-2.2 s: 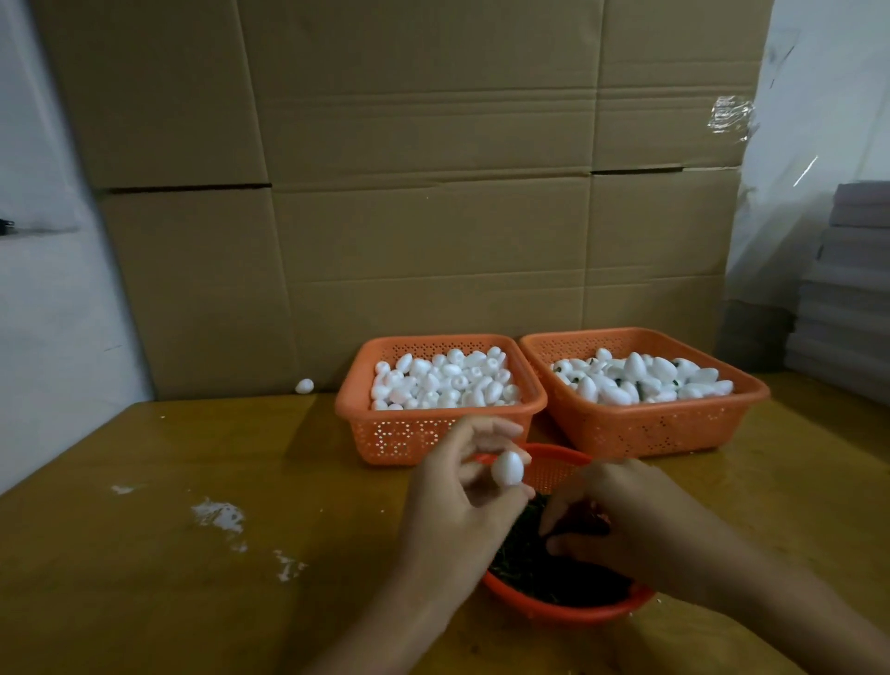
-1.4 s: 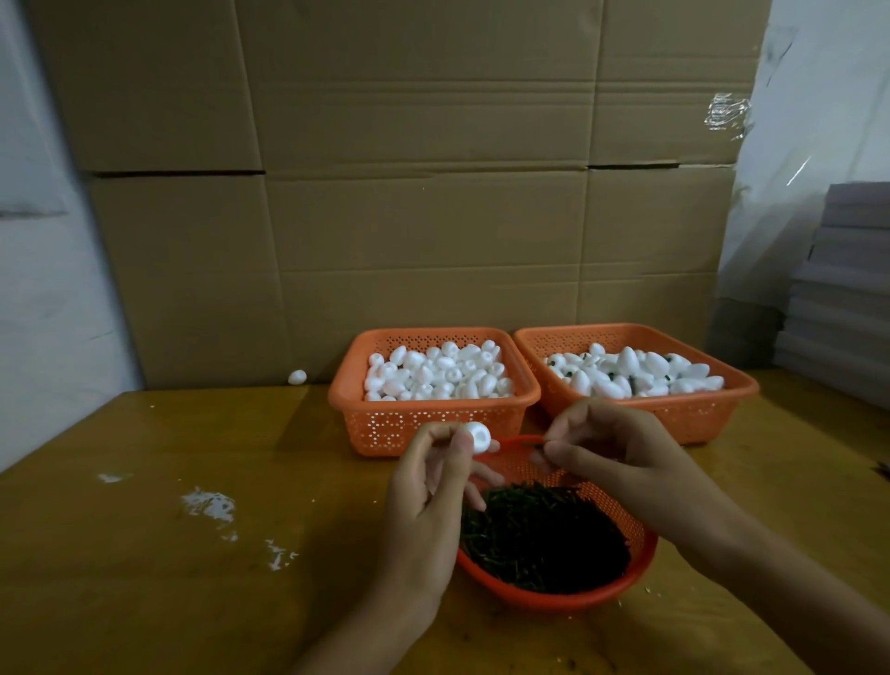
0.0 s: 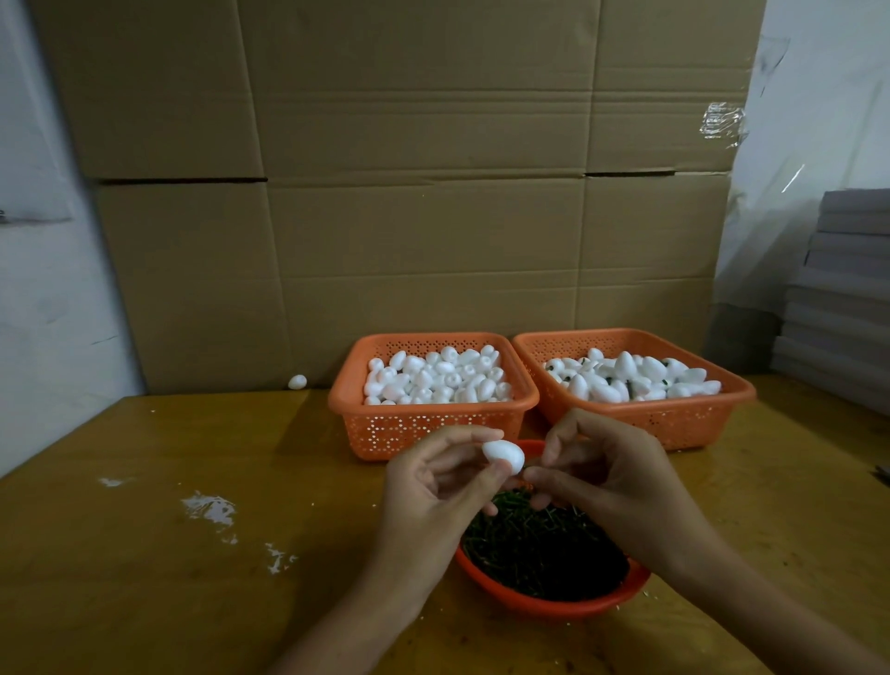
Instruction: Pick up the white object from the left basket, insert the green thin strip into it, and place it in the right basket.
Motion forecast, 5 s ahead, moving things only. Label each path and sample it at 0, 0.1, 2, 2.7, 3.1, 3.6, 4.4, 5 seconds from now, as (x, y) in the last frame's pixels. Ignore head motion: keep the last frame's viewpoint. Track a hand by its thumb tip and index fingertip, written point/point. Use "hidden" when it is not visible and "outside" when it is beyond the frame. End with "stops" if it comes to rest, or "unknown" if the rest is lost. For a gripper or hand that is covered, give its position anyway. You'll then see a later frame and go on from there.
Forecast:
white foam bud: hidden hidden hidden hidden hidden (463, 367) (481, 476) (492, 487)
left hand: (506, 464)/(500, 437) (511, 467)/(506, 440) (436, 395)/(409, 396) (416, 416)/(409, 371) (422, 420)/(421, 354) (466, 378)/(474, 362) (493, 492)/(488, 457) (511, 505)/(499, 470)
right hand: (533, 478)/(545, 463) (531, 480)/(547, 466) (548, 558)/(525, 546) (559, 554)/(532, 538) (548, 561)/(519, 525) (557, 550)/(523, 531) (538, 470)/(535, 465) (539, 472)/(540, 468)

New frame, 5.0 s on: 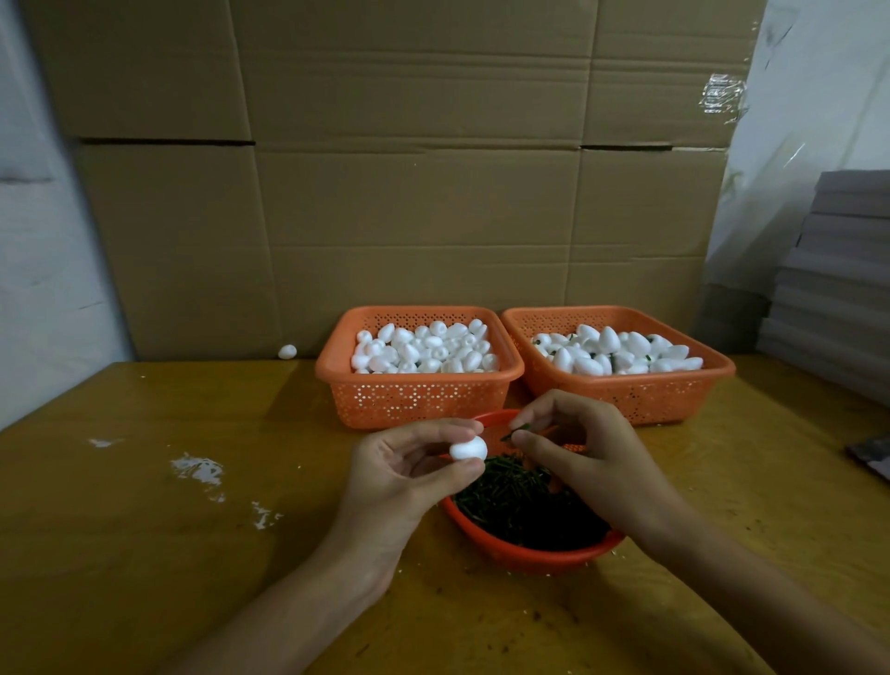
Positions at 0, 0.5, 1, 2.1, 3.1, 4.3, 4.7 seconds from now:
white foam bud: (469, 450) (466, 464) (461, 444) (482, 457) (604, 343) hidden hidden
thin green strip: (508, 437) (507, 440) (504, 439) (503, 467) hidden hidden hidden
left hand: (486, 466)/(477, 433) (497, 477)/(490, 449) (463, 435)/(451, 429) (490, 467)/(476, 441) (538, 569)/(513, 541) (414, 372)/(391, 398) (435, 354)/(409, 342)
right hand: (517, 438)/(517, 434) (515, 440)/(515, 439) (510, 448)/(523, 444) (500, 473)/(518, 452) (579, 331)/(577, 324) (496, 505)/(487, 492) (496, 506)/(487, 492)

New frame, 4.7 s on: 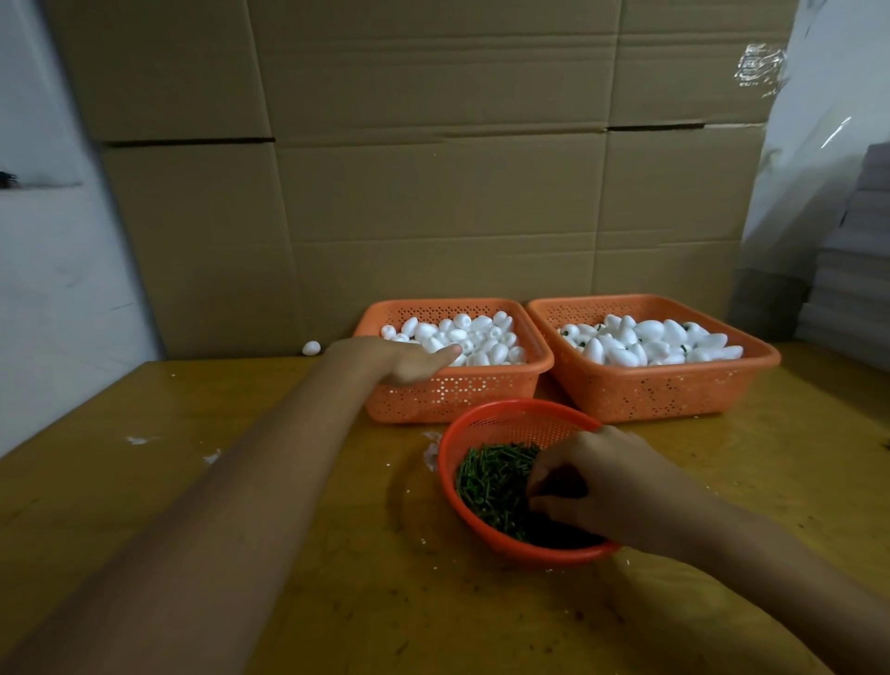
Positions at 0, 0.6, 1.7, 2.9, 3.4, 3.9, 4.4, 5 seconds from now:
white foam bud: hidden hidden (469, 432) (475, 431) (481, 437) (485, 436) (496, 449) (597, 324)
thin green strip: hidden hidden (531, 433) (522, 437) (539, 408) (516, 434) (519, 448) hidden
left hand: (462, 348)/(434, 336) (436, 330)/(420, 341) (468, 424)/(462, 404) (477, 440)/(466, 407) (485, 448)/(478, 418) (488, 446)/(482, 415) (501, 463)/(491, 435) (575, 543)/(552, 524)
right hand: (532, 503)/(522, 488) (534, 480)/(518, 469) (539, 442)/(521, 428) (532, 443)/(523, 436) (546, 412)/(534, 411) (532, 440)/(528, 431) (525, 456)/(526, 444) (618, 349)/(618, 339)

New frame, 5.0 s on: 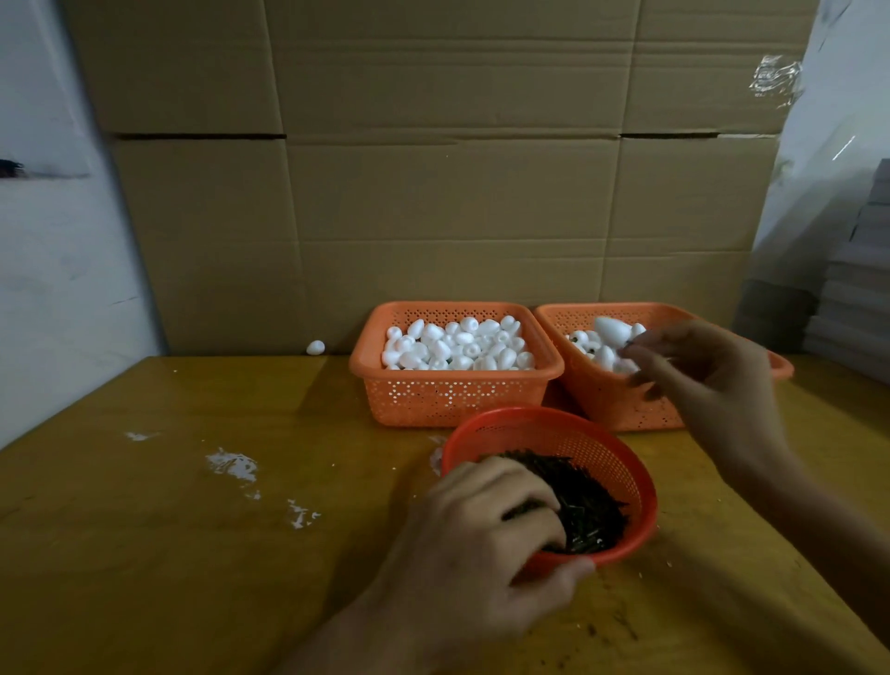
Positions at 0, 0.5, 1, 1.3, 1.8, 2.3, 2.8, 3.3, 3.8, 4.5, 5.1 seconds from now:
white foam bud: hidden hidden hidden hidden hidden hidden hidden hidden (436, 320) (481, 448) (484, 449)
thin green strip: hidden hidden hidden hidden hidden hidden (530, 479) (530, 478) (528, 467) (543, 455) (535, 447)
left hand: (590, 555)/(565, 535) (583, 570)/(559, 551) (561, 521)/(560, 515) (550, 502)/(557, 513) (541, 492)/(560, 477) (535, 487)/(534, 476) (497, 371)/(500, 365) (485, 352)/(462, 329) (450, 328)/(431, 347) (490, 452)/(492, 434) (485, 464)/(485, 430)
right hand: (633, 357)/(633, 347) (656, 350)/(648, 330) (535, 489)/(535, 492) (550, 503)/(542, 492) (535, 527)/(527, 489) (529, 505)/(527, 481) (539, 495)/(525, 466) (534, 491)/(523, 458) (540, 483)/(520, 451) (551, 462)/(548, 455) (555, 452)/(554, 447)

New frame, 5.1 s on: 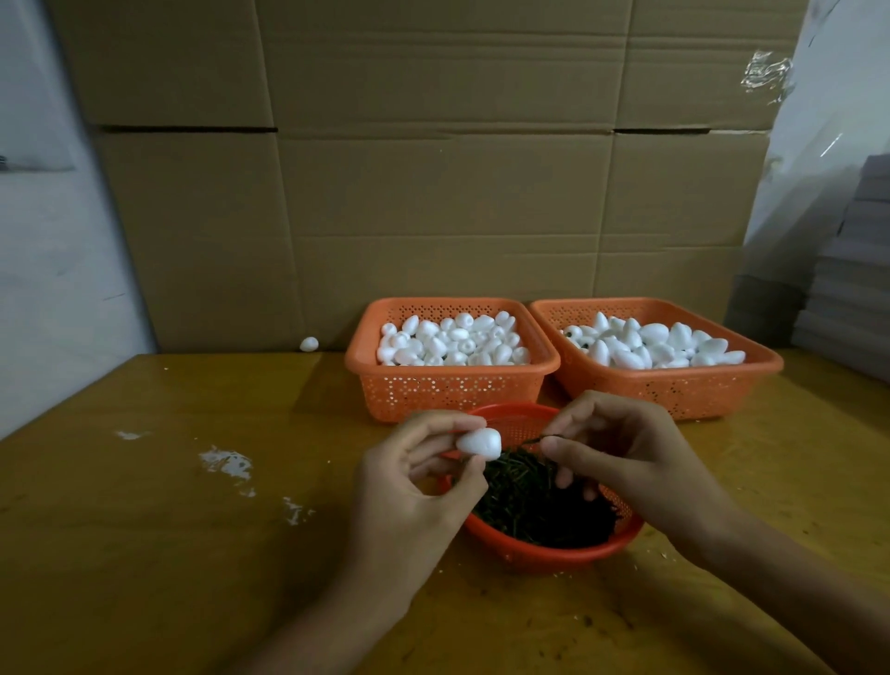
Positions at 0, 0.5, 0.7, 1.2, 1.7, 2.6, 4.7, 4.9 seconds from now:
white foam bud: (481, 444) (490, 451) (499, 460) (507, 466) (649, 278) hidden hidden hidden
thin green strip: (531, 441) (523, 453) (527, 461) (530, 473) hidden hidden hidden hidden
left hand: (482, 459)/(481, 424) (493, 467)/(497, 437) (500, 474)/(507, 445) (499, 481)/(515, 449) (522, 496)/(536, 471) (526, 495)/(516, 526) (434, 371)/(424, 367) (446, 347)/(464, 323)
right hand: (551, 445)/(550, 441) (548, 459)/(543, 453) (542, 470)/(538, 460) (532, 482)/(539, 470) (659, 293)/(666, 288) (522, 486)/(522, 503) (528, 492)/(531, 509) (523, 517)/(515, 496)

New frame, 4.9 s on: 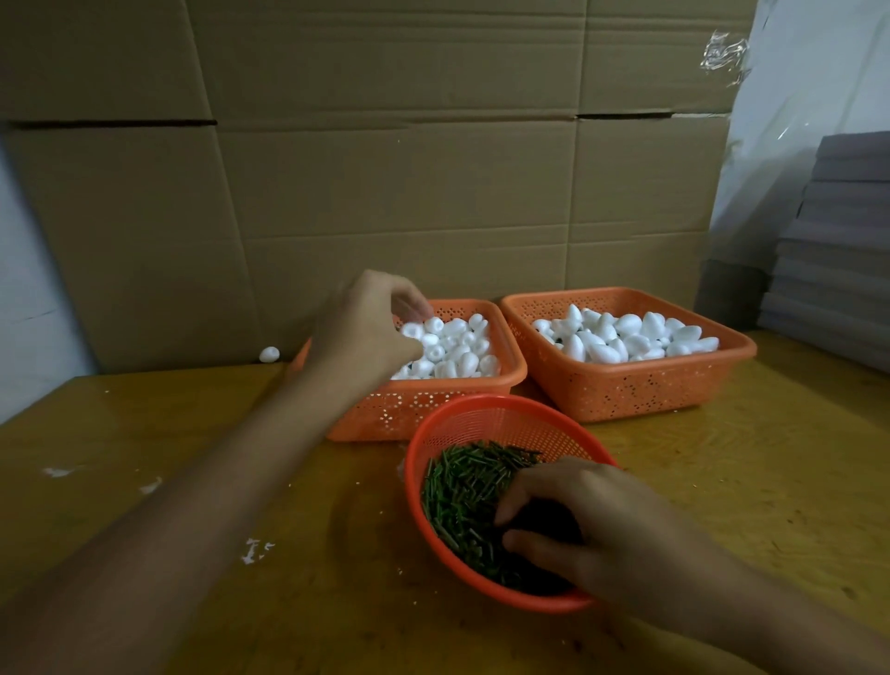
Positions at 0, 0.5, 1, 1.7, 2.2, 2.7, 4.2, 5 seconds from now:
white foam bud: (412, 331) (438, 454) (433, 489) (456, 496) (463, 518) (481, 490) hidden hidden
thin green strip: hidden (526, 457) (508, 464) (487, 490) (490, 515) (516, 490) hidden hidden
left hand: (412, 352)/(429, 325) (465, 476)/(458, 422) (455, 508)/(444, 464) (467, 518)/(458, 472) (478, 537)/(476, 496) (479, 541)/(441, 417) (523, 614)/(498, 570) (405, 349)/(383, 357)
right hand: (502, 536)/(492, 513) (534, 459)/(531, 466) (525, 474)/(523, 476) (524, 490)/(511, 475) (497, 521)/(491, 510) (510, 505)/(514, 494) (504, 526)/(488, 509) (500, 530)/(479, 511)

